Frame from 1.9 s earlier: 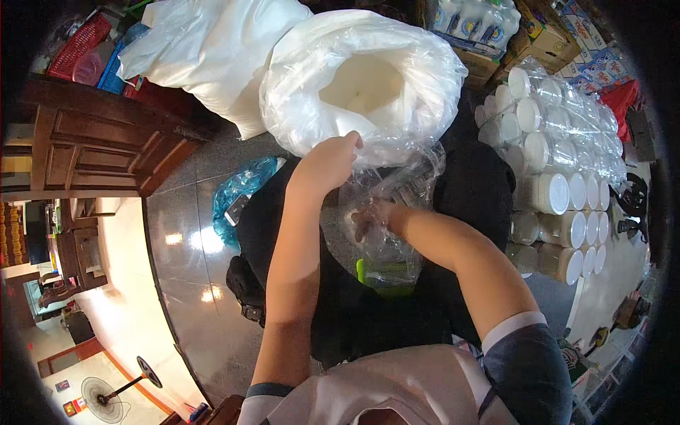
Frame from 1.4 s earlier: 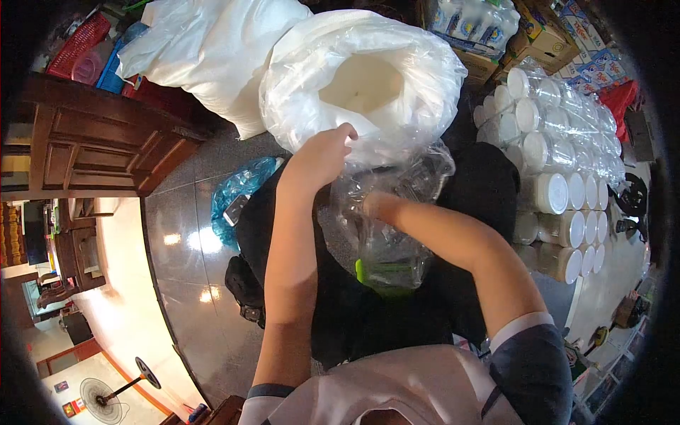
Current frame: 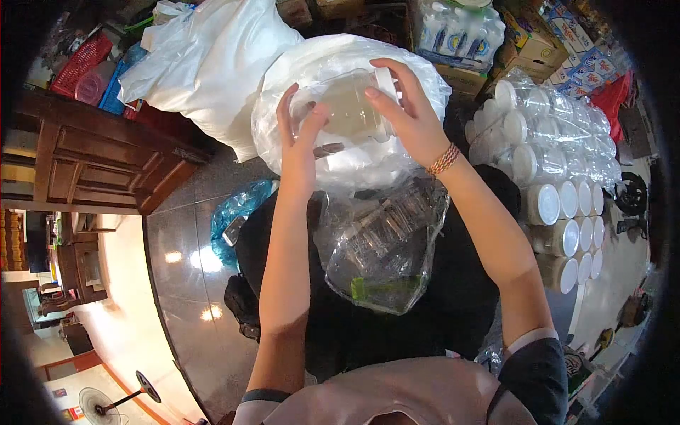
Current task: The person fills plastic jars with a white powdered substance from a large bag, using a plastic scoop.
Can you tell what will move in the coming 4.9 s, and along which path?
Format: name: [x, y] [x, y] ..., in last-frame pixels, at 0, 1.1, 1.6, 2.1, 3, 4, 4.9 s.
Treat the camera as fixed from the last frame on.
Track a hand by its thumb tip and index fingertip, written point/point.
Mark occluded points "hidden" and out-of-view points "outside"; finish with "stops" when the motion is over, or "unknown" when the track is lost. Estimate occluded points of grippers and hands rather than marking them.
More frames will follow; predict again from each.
clear plastic jar: [342, 109] [331, 113] [321, 123] [309, 118] [312, 112] [269, 87] [264, 93]
white jar lid: [386, 93] [380, 109] [368, 117] [460, 70] [541, 126] [544, 132] [544, 132]
left hand: [323, 108]/[297, 87] [321, 116]/[280, 90] [286, 114]/[278, 102] [268, 115]/[253, 107] [274, 109]/[259, 109] [230, 117]/[260, 111] [231, 117]/[276, 109]
right hand: [370, 95]/[377, 67] [359, 103]/[371, 76] [349, 165]/[350, 94] [444, 72]/[462, 41] [563, 130]/[550, 124] [461, 61]/[455, 56] [366, 131]/[364, 122]

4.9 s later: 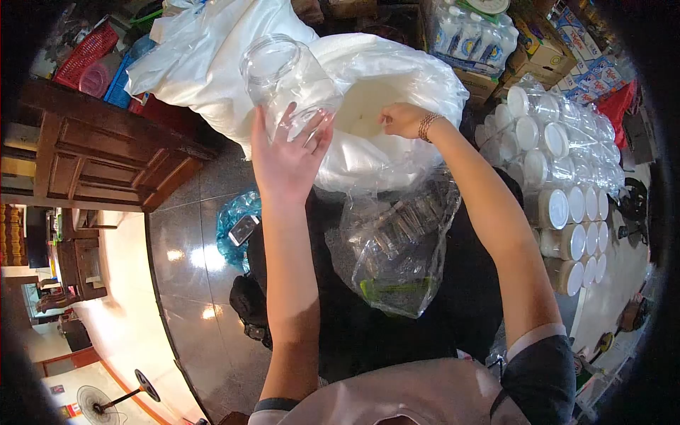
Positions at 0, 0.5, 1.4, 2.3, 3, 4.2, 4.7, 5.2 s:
clear plastic jar: [290, 87] [308, 86] [313, 77] [307, 80] [304, 80] [294, 84] [287, 83] [288, 85]
left hand: [256, 110]/[300, 105] [274, 108]/[308, 108] [282, 90]/[311, 98] [274, 94]/[309, 101] [274, 94]/[307, 101] [262, 98]/[292, 105] stops
right hand: [385, 132]/[383, 122] [383, 133]/[377, 129] [381, 129]/[371, 117] [371, 114]/[372, 105] [353, 121]/[363, 133] [360, 121]/[360, 116] [352, 119]/[351, 112] [354, 128]/[357, 125]

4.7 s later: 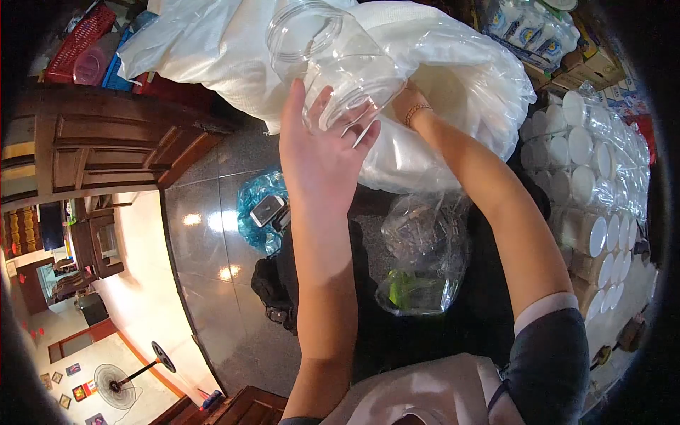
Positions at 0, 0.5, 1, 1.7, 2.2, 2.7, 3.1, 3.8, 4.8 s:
clear plastic jar: [336, 65] [338, 68] [335, 68] [340, 60] [328, 58] [349, 54] [396, 63] [379, 115] [400, 133]
translucent plastic scoop cup: hidden hidden hidden hidden hidden [398, 99] [425, 107] [441, 98] [457, 101]
left hand: [291, 88]/[333, 90] [293, 89]/[335, 91] [290, 89]/[332, 92] [290, 78]/[334, 81] [272, 75]/[316, 75] [286, 58]/[314, 28] [367, 62]/[352, 25] [391, 171]/[329, 80] [408, 172]/[392, 94]
right hand: [396, 99]/[394, 90] [397, 110]/[400, 106] [390, 116]/[394, 114] [380, 117]/[379, 112] [385, 83]/[379, 91] [417, 72]/[414, 80] [430, 72]/[430, 79] [470, 73]/[485, 84] [484, 66]/[499, 80]

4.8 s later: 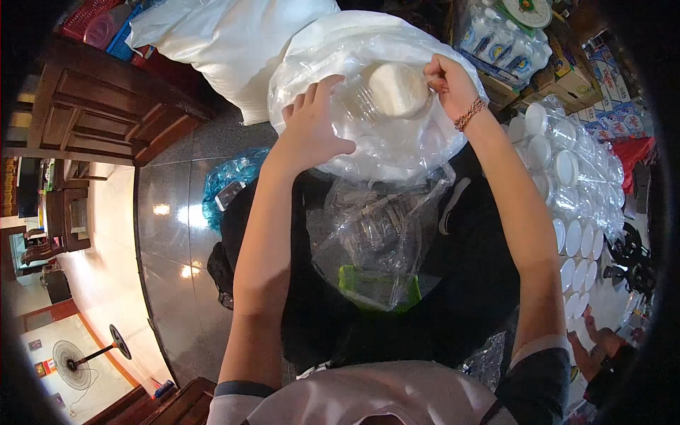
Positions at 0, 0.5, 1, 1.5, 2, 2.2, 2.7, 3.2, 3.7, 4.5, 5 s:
clear plastic jar: [342, 112] [345, 112] [348, 99] [356, 97] [360, 98] [365, 99] [376, 94] [382, 87] stops
translucent plastic scoop cup: [399, 90] [394, 91] [399, 78] [402, 71] [401, 71] [401, 71] [400, 69] [394, 64] [391, 61] [377, 49] [382, 37]
left hand: [347, 146]/[339, 80] [347, 147]/[341, 83] [353, 137]/[342, 70] [365, 132]/[344, 69] [373, 132]/[346, 71] [380, 133]/[348, 72] [382, 126]/[350, 68] [390, 124]/[351, 65] [397, 122]/[351, 63] [395, 121]/[344, 62] [396, 121]/[342, 61]
right hand: [427, 61]/[440, 73] [411, 59]/[415, 70] [413, 40]/[417, 54] [412, 34]/[419, 48] [404, 35]/[409, 45] [406, 42]/[407, 43] [400, 30]/[413, 42] [380, 30]/[410, 41] [370, 33]/[400, 44] [368, 46]/[399, 51] [384, 51]/[416, 52]

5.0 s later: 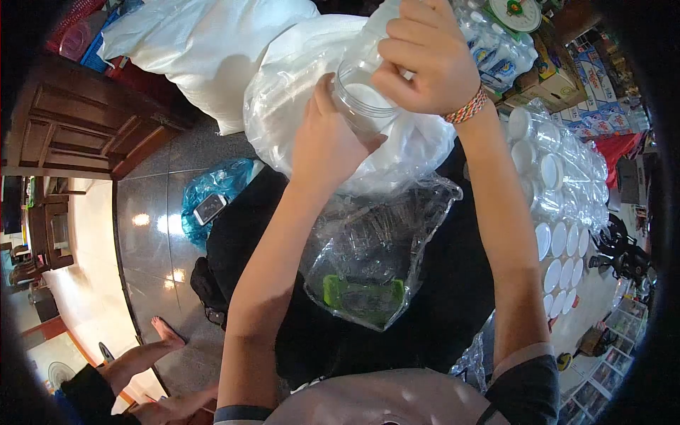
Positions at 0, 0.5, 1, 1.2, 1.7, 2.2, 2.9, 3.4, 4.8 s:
clear plastic jar: [365, 102] [361, 93] [323, 80] [313, 77] [270, 72] [243, 81] [227, 91] [232, 88] [234, 88]
translucent plastic scoop cup: [372, 51] [458, 74] [405, 100] [378, 103] [352, 103] hidden hidden hidden hidden
left hand: [381, 138]/[324, 73] [370, 133]/[319, 66] [359, 116]/[277, 67] [348, 112]/[267, 72] [311, 95]/[227, 68] [281, 93]/[213, 82] [256, 100]/[200, 89] [258, 99]/[205, 90] [264, 101]/[213, 84]
right hand: [374, 68]/[410, 69] [485, 35]/[484, 44] [432, 71]/[436, 91] [392, 100]/[394, 110] [355, 93]/[372, 95] [355, 96]/[367, 96] [318, 82]/[316, 76] [325, 123]/[324, 120] [347, 119]/[351, 119]

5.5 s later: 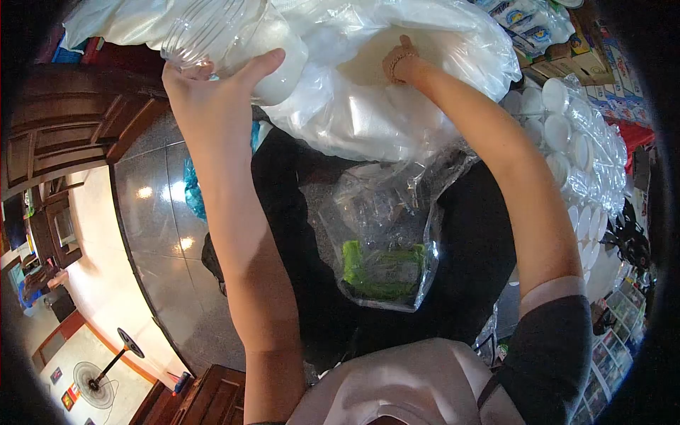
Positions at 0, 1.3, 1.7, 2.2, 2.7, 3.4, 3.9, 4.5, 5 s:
clear plastic jar: [236, 45] [244, 49] [242, 50] [243, 50] [247, 50] [251, 45] [255, 43] [259, 43] [260, 40]
left hand: [284, 56]/[201, 47] [296, 58]/[225, 33] [297, 64]/[224, 37] [290, 57]/[219, 37] [288, 59]/[214, 46] [301, 53]/[216, 32] [312, 60]/[228, 29] [312, 62]/[244, 26] [313, 59]/[240, 19]
right hand: [391, 74]/[400, 67] [386, 63]/[402, 60] [390, 59]/[402, 55] [386, 46]/[394, 44] [377, 43]/[384, 41] [390, 54]/[400, 52] [381, 48]/[391, 45] [385, 54]/[397, 50] [377, 35]/[379, 37]

